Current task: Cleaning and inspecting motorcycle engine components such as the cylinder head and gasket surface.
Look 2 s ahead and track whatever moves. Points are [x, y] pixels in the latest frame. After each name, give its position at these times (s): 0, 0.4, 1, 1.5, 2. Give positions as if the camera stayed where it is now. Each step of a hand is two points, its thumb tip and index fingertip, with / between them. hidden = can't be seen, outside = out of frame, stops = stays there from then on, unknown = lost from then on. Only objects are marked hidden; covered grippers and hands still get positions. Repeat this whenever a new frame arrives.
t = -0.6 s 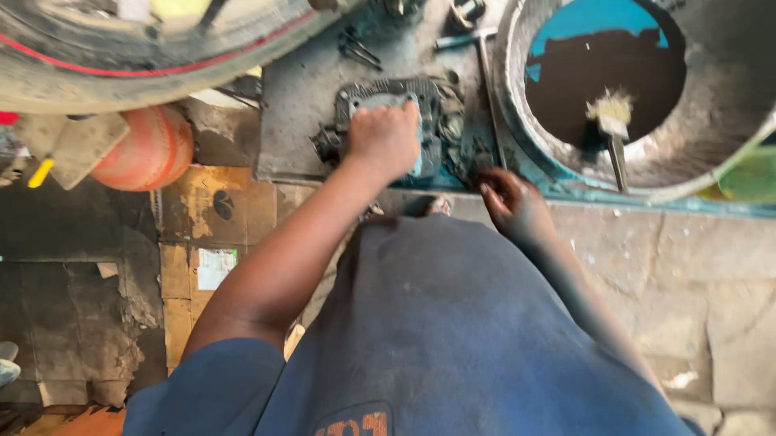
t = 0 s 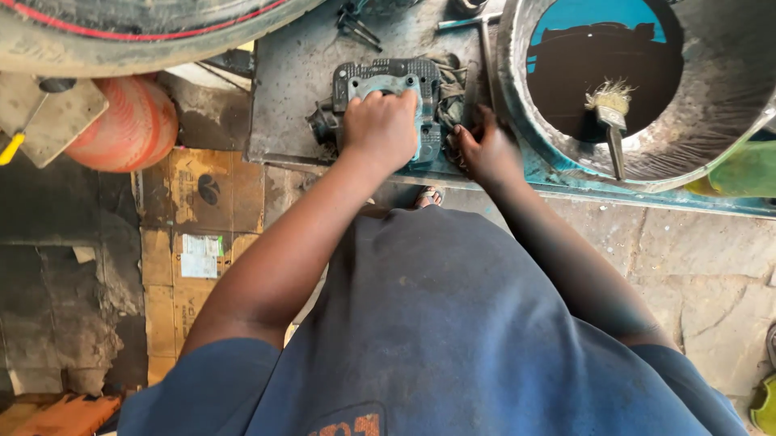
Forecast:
flat metal scraper blade: hidden [460, 118] [469, 115] [476, 113] hidden
left hand: [402, 116]/[403, 110] [400, 116]/[405, 99] [420, 120]/[421, 105] [421, 127]/[418, 105] [403, 117]/[415, 90]
right hand: [458, 131]/[482, 107] [482, 149]/[480, 139] [472, 152]/[465, 133] [470, 112]/[468, 107] [449, 112]/[445, 110]

